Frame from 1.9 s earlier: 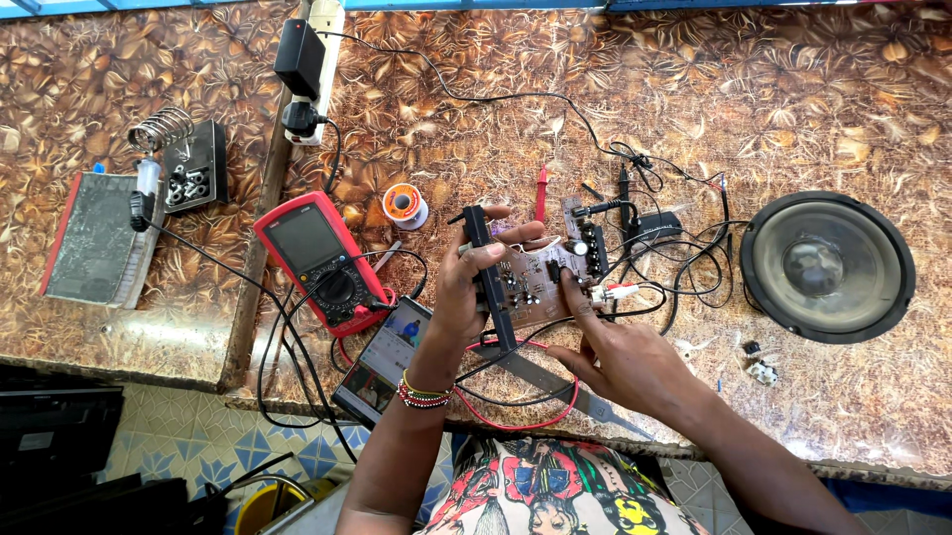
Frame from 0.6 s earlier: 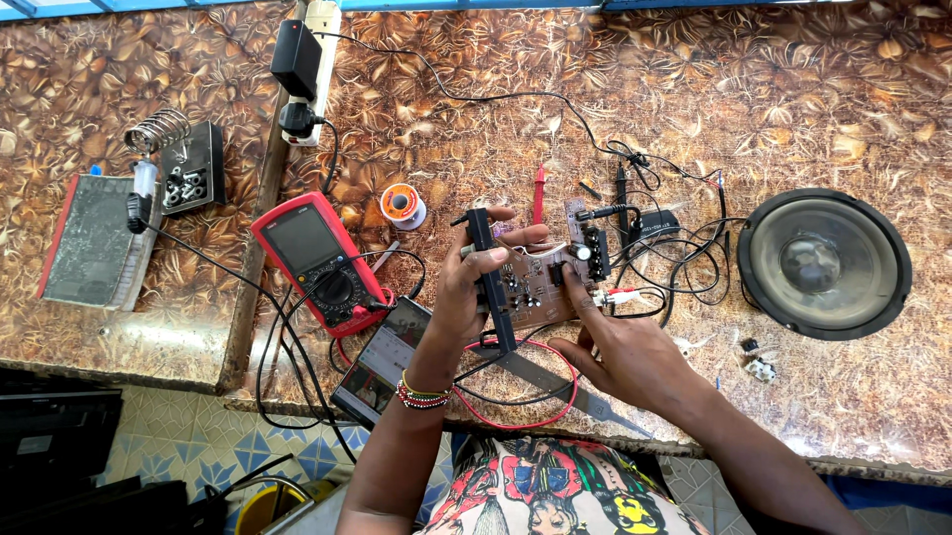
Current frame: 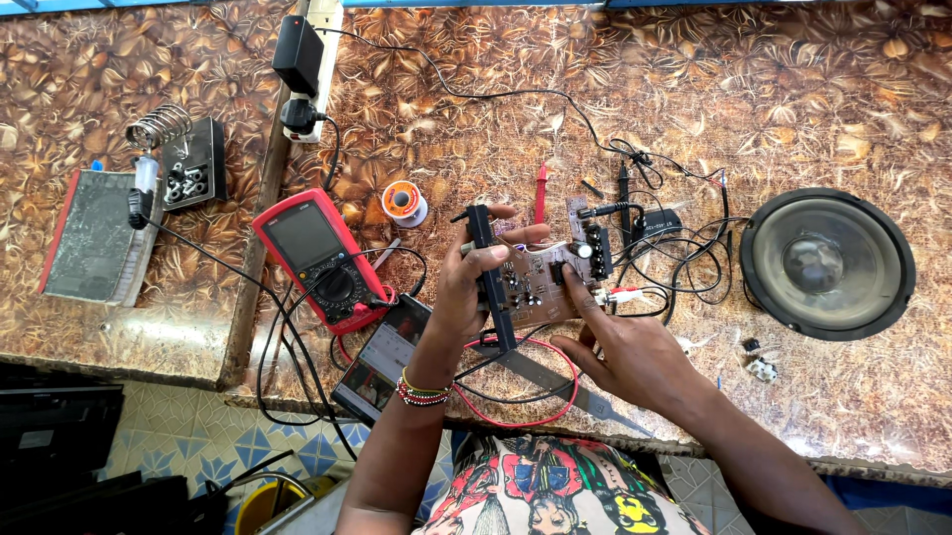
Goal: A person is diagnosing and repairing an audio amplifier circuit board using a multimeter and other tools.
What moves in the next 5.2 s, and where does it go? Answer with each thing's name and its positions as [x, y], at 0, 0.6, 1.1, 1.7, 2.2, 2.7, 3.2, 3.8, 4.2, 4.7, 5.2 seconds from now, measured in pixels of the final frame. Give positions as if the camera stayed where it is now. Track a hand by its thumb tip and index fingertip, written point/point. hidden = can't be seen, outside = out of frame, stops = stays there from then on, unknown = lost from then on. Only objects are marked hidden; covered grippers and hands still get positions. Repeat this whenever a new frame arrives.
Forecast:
left hand: [500, 254]/[508, 214] [504, 256]/[509, 212] [506, 265]/[513, 213] [500, 264]/[508, 209] [499, 263]/[506, 210] [498, 264]/[507, 210] [503, 273]/[512, 213] [514, 283]/[523, 221] stops
right hand: [559, 344]/[564, 273] [560, 340]/[567, 268] [564, 341]/[567, 271] [561, 345]/[546, 308] [555, 346]/[540, 296] [556, 346]/[541, 289] [618, 296]/[650, 271] [578, 301]/[639, 242] stops

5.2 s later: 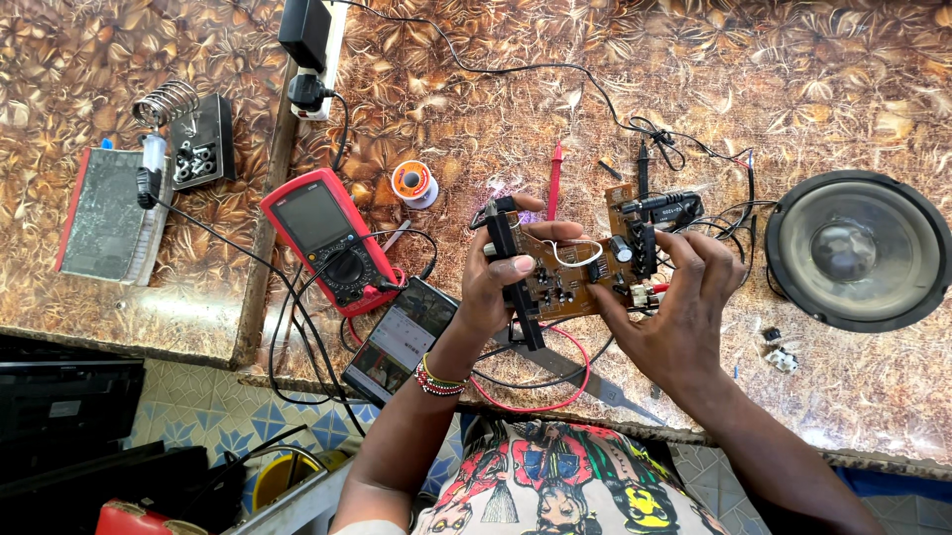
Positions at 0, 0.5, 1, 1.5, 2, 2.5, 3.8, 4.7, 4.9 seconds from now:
brown amplifier circuit board with black front panel: [568, 270] [560, 261] [560, 259] [553, 257] stops
left hand: [527, 266]/[539, 203] [519, 254]/[523, 197] [521, 256]/[524, 197] [513, 255]/[520, 197] [511, 253]/[518, 194] stops
right hand: [594, 289]/[661, 231] [625, 311]/[639, 279] [574, 323]/[587, 252] [578, 320]/[584, 253] [570, 325]/[578, 250] [568, 323]/[577, 248] [570, 322]/[575, 254] [569, 322]/[581, 249] [569, 322]/[580, 247]

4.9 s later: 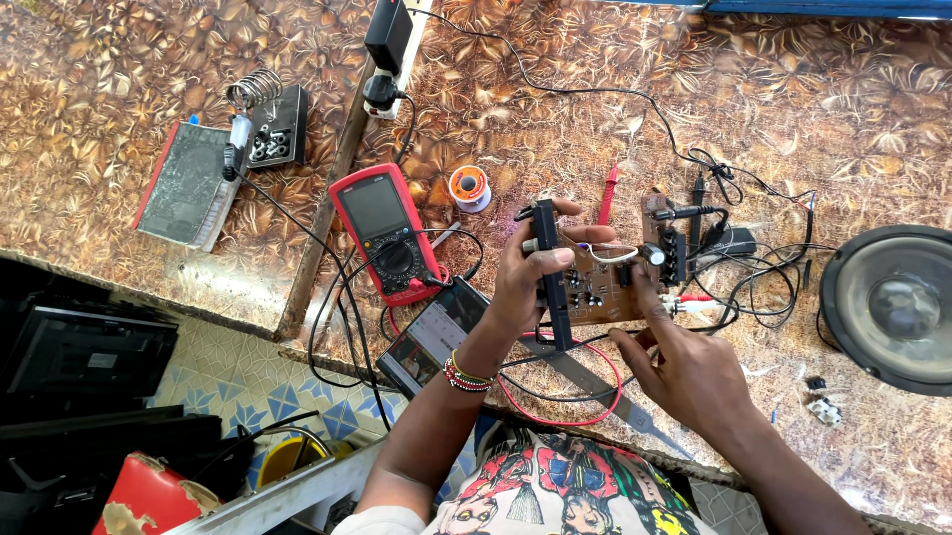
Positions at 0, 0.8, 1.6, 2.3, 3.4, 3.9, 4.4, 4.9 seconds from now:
right hand: [613, 339]/[633, 267] [616, 340]/[632, 270] [616, 340]/[629, 277] [616, 338]/[630, 273] [618, 339]/[630, 275] [612, 339]/[633, 265] [610, 350]/[628, 271] [608, 351]/[615, 284]

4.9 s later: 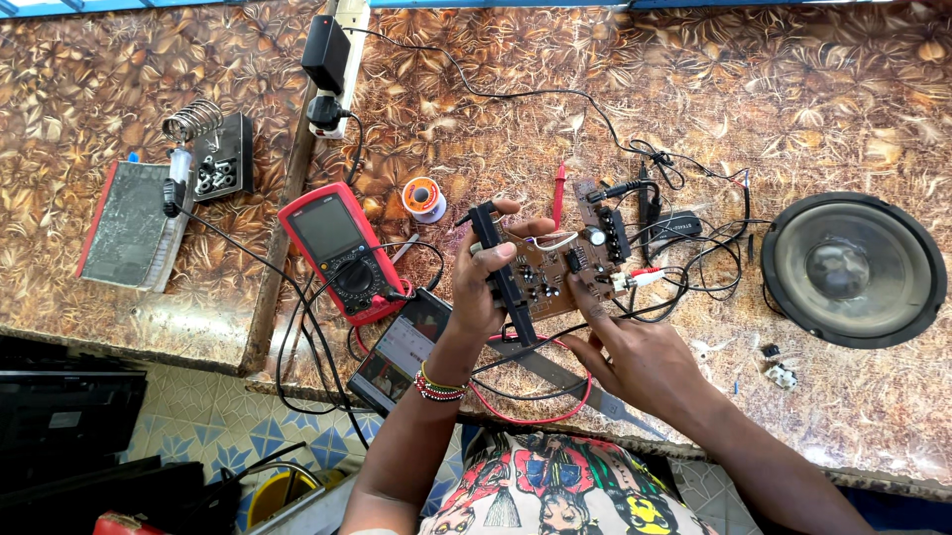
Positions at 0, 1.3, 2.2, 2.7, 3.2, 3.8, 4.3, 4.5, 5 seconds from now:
brown amplifier circuit board with black front panel: [549, 267] [549, 266] [551, 267] [552, 273] [557, 280] stops
left hand: [509, 248]/[511, 203] [502, 251]/[510, 206] [508, 251]/[512, 207] [511, 254]/[523, 211] [514, 261]/[526, 210] [513, 262]/[534, 212] stops
right hand: [569, 345]/[568, 279] [570, 342]/[579, 273] [583, 335]/[582, 285] [677, 266]/[664, 249] [657, 272]/[658, 243] [641, 282]/[641, 272] stops

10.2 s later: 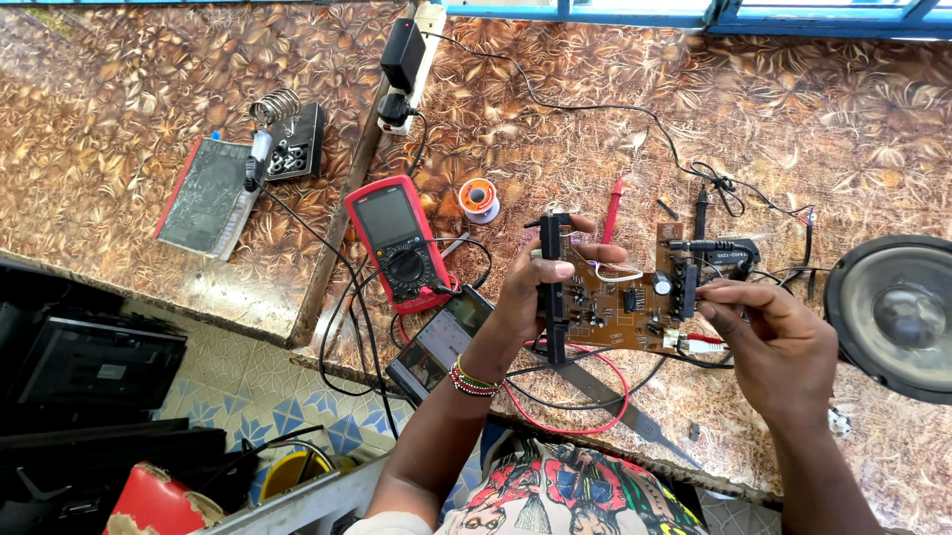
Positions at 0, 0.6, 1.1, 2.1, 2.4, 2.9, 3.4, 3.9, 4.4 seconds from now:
right hand: [703, 312]/[713, 297] [707, 303]/[706, 296] [706, 300]/[704, 298] [705, 298]/[705, 291] [710, 302]/[713, 281] [694, 307]/[697, 291] [694, 307]/[695, 299] [688, 303]/[692, 291] [694, 303]/[697, 291]

